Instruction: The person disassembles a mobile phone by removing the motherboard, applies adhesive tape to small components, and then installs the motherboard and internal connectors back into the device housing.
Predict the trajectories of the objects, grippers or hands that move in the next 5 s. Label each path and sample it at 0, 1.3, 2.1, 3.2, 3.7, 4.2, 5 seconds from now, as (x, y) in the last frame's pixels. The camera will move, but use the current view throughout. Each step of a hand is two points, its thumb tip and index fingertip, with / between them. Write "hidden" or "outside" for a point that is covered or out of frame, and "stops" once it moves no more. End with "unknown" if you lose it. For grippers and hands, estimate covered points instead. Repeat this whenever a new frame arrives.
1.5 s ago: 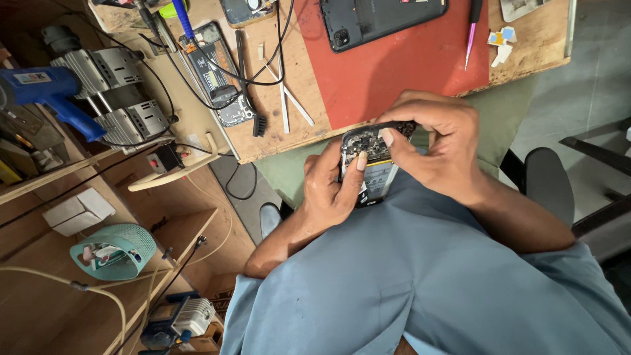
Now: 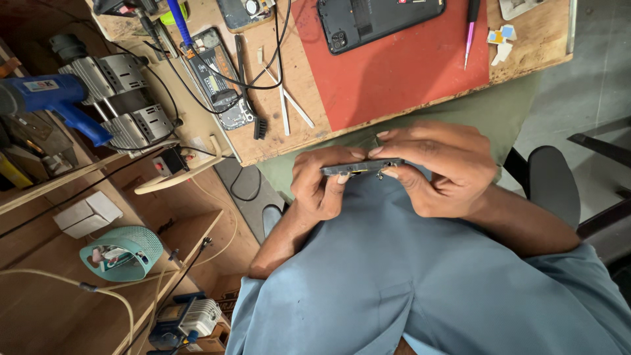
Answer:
opened phone with exposed motherboard and battery: (363, 169) (355, 124) (359, 100) (354, 98) (344, 98) (342, 99) (351, 98)
left hand: (347, 169)/(348, 156) (334, 117)/(339, 104) (347, 94)/(344, 86) (345, 125)/(332, 107) (359, 131)/(336, 101) (353, 136)/(324, 102) (394, 243)/(387, 254)
right hand: (383, 163)/(381, 144) (378, 132)/(376, 91) (386, 126)/(380, 57) (389, 108)/(377, 68) (401, 77)/(389, 71) (403, 83)/(391, 74) (409, 85)/(401, 70)

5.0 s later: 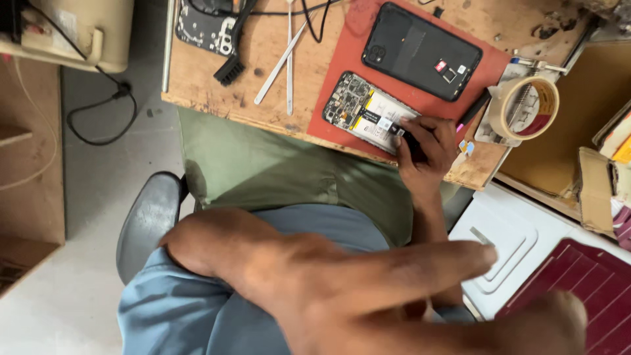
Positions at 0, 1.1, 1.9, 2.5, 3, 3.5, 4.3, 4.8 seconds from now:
opened phone with exposed motherboard and battery: (373, 116) (382, 108) (382, 108) (382, 108) (382, 108) (382, 108) (385, 106) (384, 103)
roll of masking tape: (525, 108) (390, 188) (372, 193) (506, 123) (501, 119) stops
small piece of masking tape: hidden hidden (359, 205) (316, 136) (343, 139) (364, 140) (361, 114) (350, 113)
left hand: (524, 297)/(569, 314) (370, 185)/(370, 177) (358, 199)/(347, 198) (314, 142)/(308, 142) (331, 144)/(337, 140) (333, 141)/(336, 117) (340, 116)/(340, 108) (334, 119)/(335, 113)
right hand: (397, 139)/(406, 123) (384, 202)/(397, 182) (357, 207)/(361, 206) (479, 143)/(509, 122) (432, 143)/(446, 132) (372, 142)/(373, 142) (372, 119)/(367, 118) (361, 115)/(356, 116)

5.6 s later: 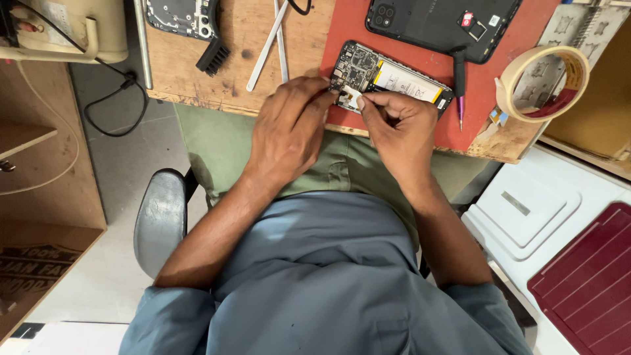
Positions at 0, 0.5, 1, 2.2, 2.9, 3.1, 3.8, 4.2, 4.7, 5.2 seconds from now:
left hand: (323, 113)/(332, 92) (328, 132)/(344, 105) (325, 129)/(337, 94) (323, 127)/(340, 96) (325, 128)/(348, 90) (325, 128)/(347, 89) (325, 124)/(338, 87) (329, 107)/(342, 76) (318, 113)/(336, 80) (317, 113)/(335, 79)

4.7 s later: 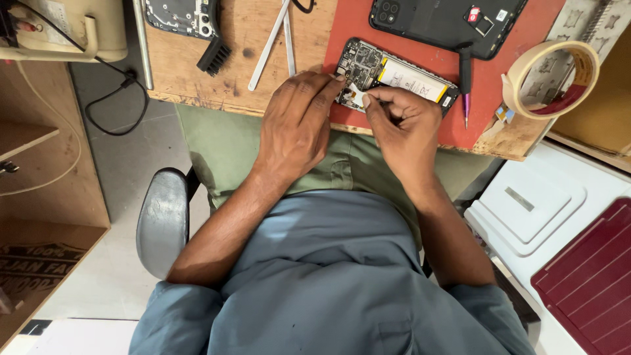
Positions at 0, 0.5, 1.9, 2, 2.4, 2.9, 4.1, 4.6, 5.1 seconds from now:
left hand: (320, 111)/(337, 77) (319, 110)/(336, 76) (324, 126)/(344, 94) (323, 125)/(343, 93) (322, 128)/(346, 89) (328, 127)/(353, 85) (332, 127)/(352, 86) (330, 127)/(352, 86) (326, 128)/(351, 88)
right hand: (369, 97)/(365, 99) (367, 96)/(365, 97) (376, 104)/(383, 92) (365, 117)/(368, 94) (374, 109)/(382, 89) (384, 98)/(378, 84) (380, 96)/(370, 83) (378, 95)/(371, 79) (369, 108)/(372, 96)

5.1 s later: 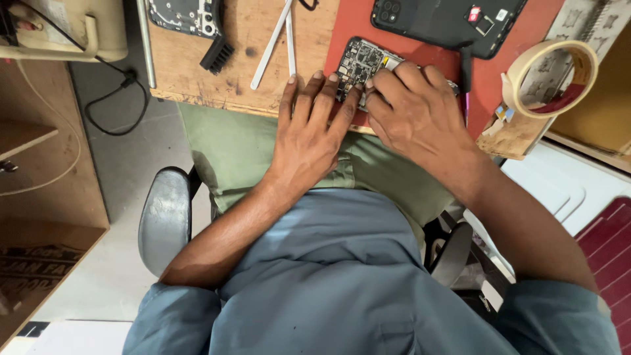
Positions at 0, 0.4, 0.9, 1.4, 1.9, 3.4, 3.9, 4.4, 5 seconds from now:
left hand: (330, 127)/(355, 87) (337, 125)/(361, 89) (327, 136)/(352, 96) (333, 131)/(350, 92) (332, 134)/(349, 89) (338, 128)/(364, 91) stops
right hand: (373, 107)/(376, 95) (384, 101)/(373, 83) (390, 99)/(384, 83) (368, 119)/(362, 94) (368, 120)/(362, 91) (386, 80)/(382, 71) (390, 83)/(380, 73) (396, 76)/(386, 71) (389, 98)/(385, 79)

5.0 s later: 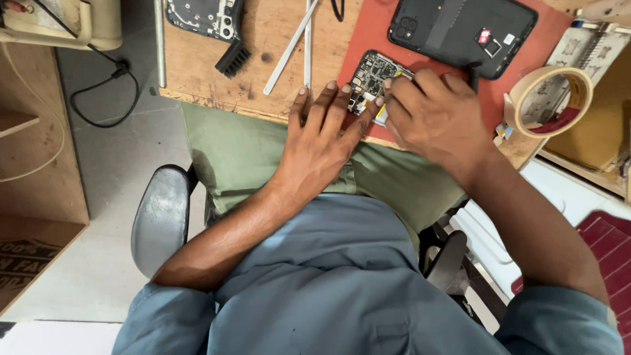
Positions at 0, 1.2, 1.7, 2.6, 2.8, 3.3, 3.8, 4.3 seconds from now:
left hand: (346, 135)/(374, 101) (353, 137)/(368, 99) (353, 142)/(368, 95) (359, 138)/(370, 95) stops
right hand: (393, 109)/(391, 91) (384, 98)/(381, 79) (397, 86)/(394, 75) (396, 60)/(396, 59) (395, 61)/(395, 59) (396, 65)/(395, 61) stops

